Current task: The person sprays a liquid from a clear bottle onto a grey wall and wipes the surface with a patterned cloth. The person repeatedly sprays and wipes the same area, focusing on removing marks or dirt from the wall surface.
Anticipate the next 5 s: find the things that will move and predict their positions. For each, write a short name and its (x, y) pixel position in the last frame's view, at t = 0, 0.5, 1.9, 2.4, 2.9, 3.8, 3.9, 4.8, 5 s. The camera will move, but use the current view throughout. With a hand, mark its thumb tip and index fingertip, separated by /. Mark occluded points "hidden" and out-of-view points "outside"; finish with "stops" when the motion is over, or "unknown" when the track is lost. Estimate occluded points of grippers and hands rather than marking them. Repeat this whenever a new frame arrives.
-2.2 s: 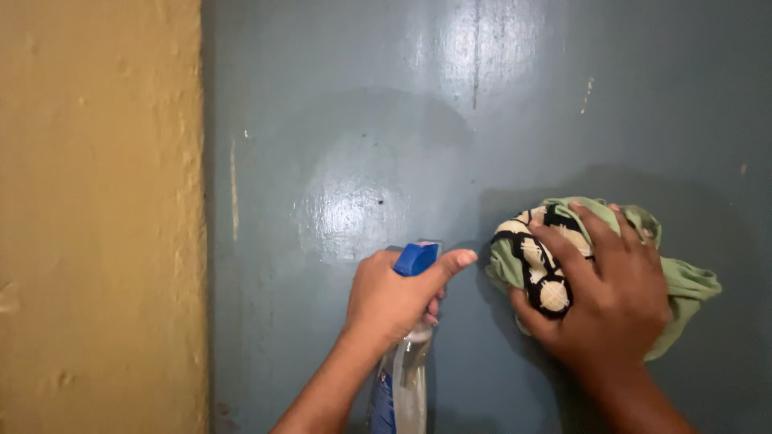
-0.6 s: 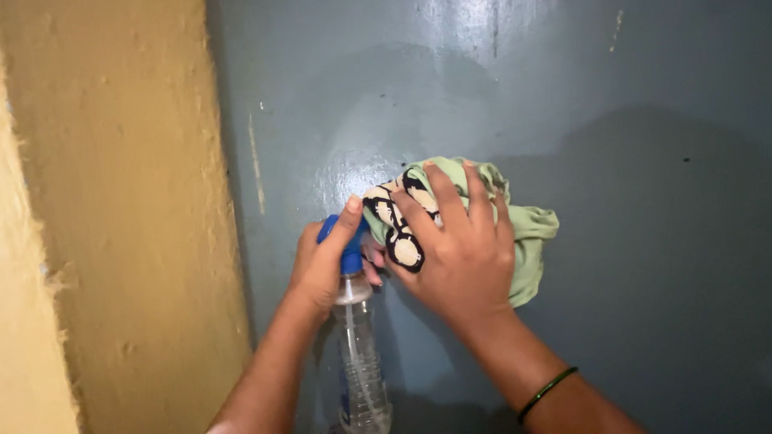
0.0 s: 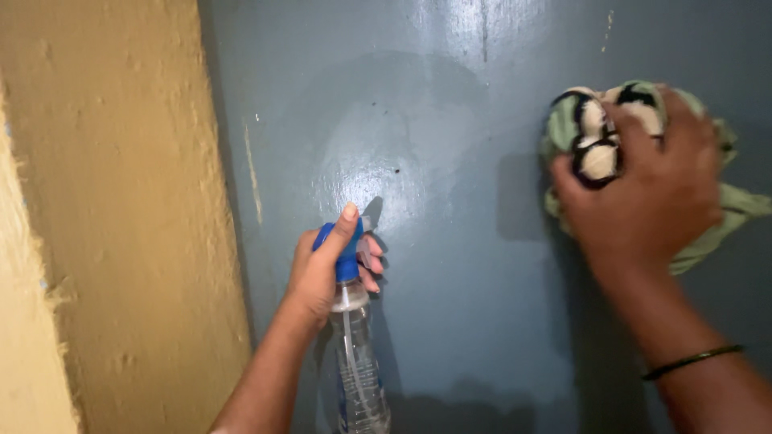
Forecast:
clear spray bottle with blue nozzle: (355, 335) (355, 337) (353, 333) (352, 333) (354, 333) (317, 319) (291, 323) (272, 336) (274, 334)
green patterned cloth: (645, 171) (480, 248) (689, 199) (606, 180) (532, 182) (544, 199) (472, 242) (451, 147) (449, 153)
left hand: (348, 205)/(374, 253) (349, 207)/(373, 250) (347, 206)/(373, 252) (350, 207)/(373, 252) (349, 208)/(374, 254) (314, 183)/(325, 239) (298, 187)/(303, 243) (291, 222)/(292, 270) (288, 219)/(291, 269)
right hand: (575, 170)/(610, 133) (418, 272)/(426, 213) (617, 208)/(666, 166) (527, 174)/(574, 143) (457, 198)/(480, 144) (460, 209)/(491, 161) (402, 267)/(405, 217) (375, 165)/(386, 113) (373, 170)/(386, 116)

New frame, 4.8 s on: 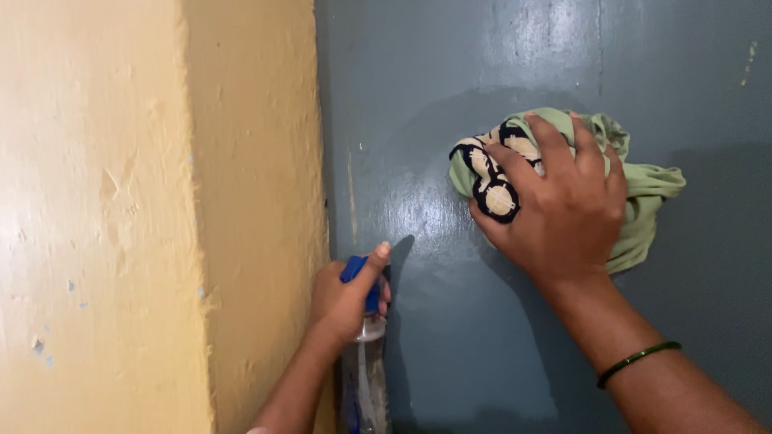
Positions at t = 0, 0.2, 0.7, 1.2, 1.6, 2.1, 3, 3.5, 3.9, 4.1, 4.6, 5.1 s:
clear spray bottle with blue nozzle: (363, 358) (365, 357) (354, 365) (332, 363) (337, 350) (336, 363) (449, 353) (449, 349) (445, 355) (451, 357) (450, 352) (449, 349)
green patterned cloth: (563, 184) (560, 190) (463, 374) (474, 195) (432, 232) (428, 396) (770, 212) (691, 278) (574, 401) (600, 365) outside (661, 239)
left hand: (388, 248)/(382, 294) (384, 245)/(380, 292) (352, 222)/(366, 284) (338, 224)/(361, 286) (317, 207)/(365, 256) (329, 221)/(363, 283) (446, 216)/(462, 273) (443, 219)/(465, 274) (445, 224)/(466, 264) (442, 222)/(466, 263) (441, 223)/(464, 274) (440, 223)/(464, 270)
right hand: (477, 198)/(495, 148) (475, 203)/(495, 151) (409, 423)/(392, 379) (416, 238)/(411, 175) (368, 265)/(361, 226) (376, 433)/(377, 408) (666, 220)/(712, 163) (594, 287)/(606, 233) outside/(501, 382) (544, 406)/(523, 347) outside (565, 248)/(594, 197)

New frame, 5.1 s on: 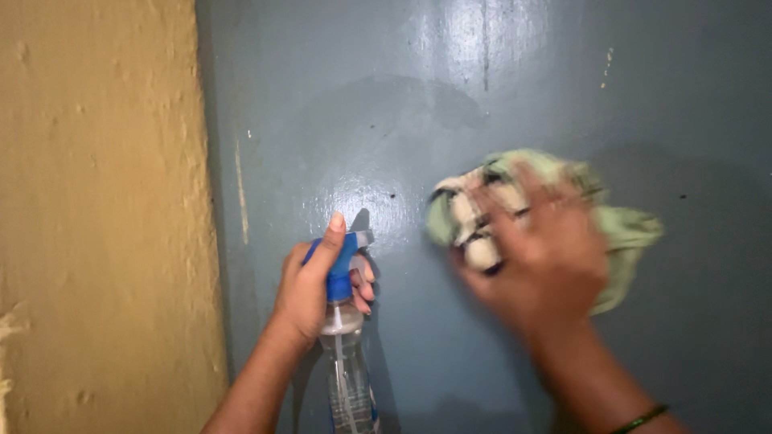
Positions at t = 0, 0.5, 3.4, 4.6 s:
green patterned cloth: (538, 228) (534, 227) outside (762, 180)
right hand: (459, 239)/(481, 188) (450, 252)/(474, 193) (708, 180)/(764, 153) (699, 182)/(748, 146)

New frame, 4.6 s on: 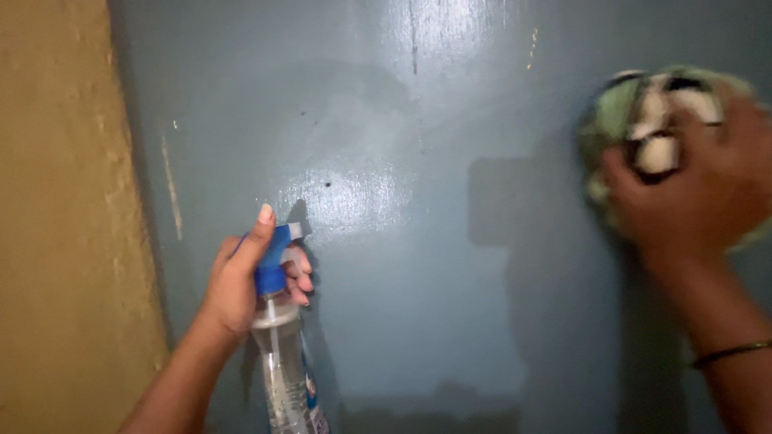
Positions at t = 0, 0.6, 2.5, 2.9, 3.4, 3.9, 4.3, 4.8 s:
green patterned cloth: (675, 157) (701, 186) (694, 213) (507, 297) (419, 353) (672, 228) (750, 218) (546, 314)
right hand: (622, 161)/(664, 125) (628, 201)/(679, 167) (637, 233)/(682, 201) (439, 312)/(450, 265) (373, 390)/(360, 337) (616, 244)/(660, 209) (684, 241)/(719, 214) (487, 315)/(516, 278)

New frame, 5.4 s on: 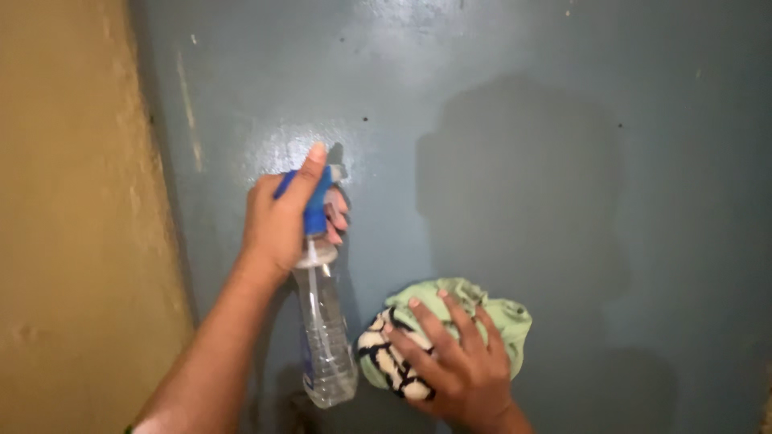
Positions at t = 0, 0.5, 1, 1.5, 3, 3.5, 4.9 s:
clear spray bottle with blue nozzle: (320, 289) (311, 292) (310, 291) (317, 292) (351, 299) (478, 300) (475, 293)
green patterned cloth: (443, 339) (702, 245) outside (562, 299) outside outside outside
left hand: (315, 148)/(337, 205) (295, 148)/(324, 199) (295, 149)/(325, 197) (307, 153)/(334, 206) (364, 150)/(370, 198) (498, 160)/(492, 219) (492, 158)/(486, 212)
right hand: (398, 364)/(393, 324) (641, 252)/(688, 215) (756, 206)/(765, 203) (495, 313)/(524, 273) (751, 216)/outside (750, 211)/outside outside

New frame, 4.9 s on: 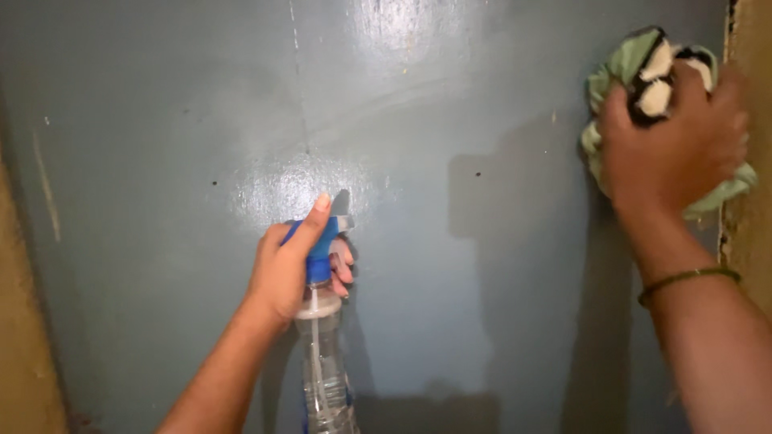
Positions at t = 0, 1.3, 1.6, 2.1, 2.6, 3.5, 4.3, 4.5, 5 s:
green patterned cloth: (661, 121) (537, 250) (599, 152) (654, 255) (471, 352) (530, 166) (477, 325) (484, 253) (507, 141)
left hand: (322, 198)/(344, 250) (324, 198)/(346, 249) (321, 200)/(343, 257) (321, 201)/(342, 258) (323, 204)/(343, 258) (322, 208)/(341, 265) stops
right hand: (626, 117)/(671, 89) (476, 269)/(493, 214) (551, 158)/(582, 127) (611, 254)/(652, 235) (416, 379)/(422, 325) (479, 166)/(504, 133) (417, 353)/(420, 300) (426, 285)/(429, 228) (455, 141)/(476, 104)

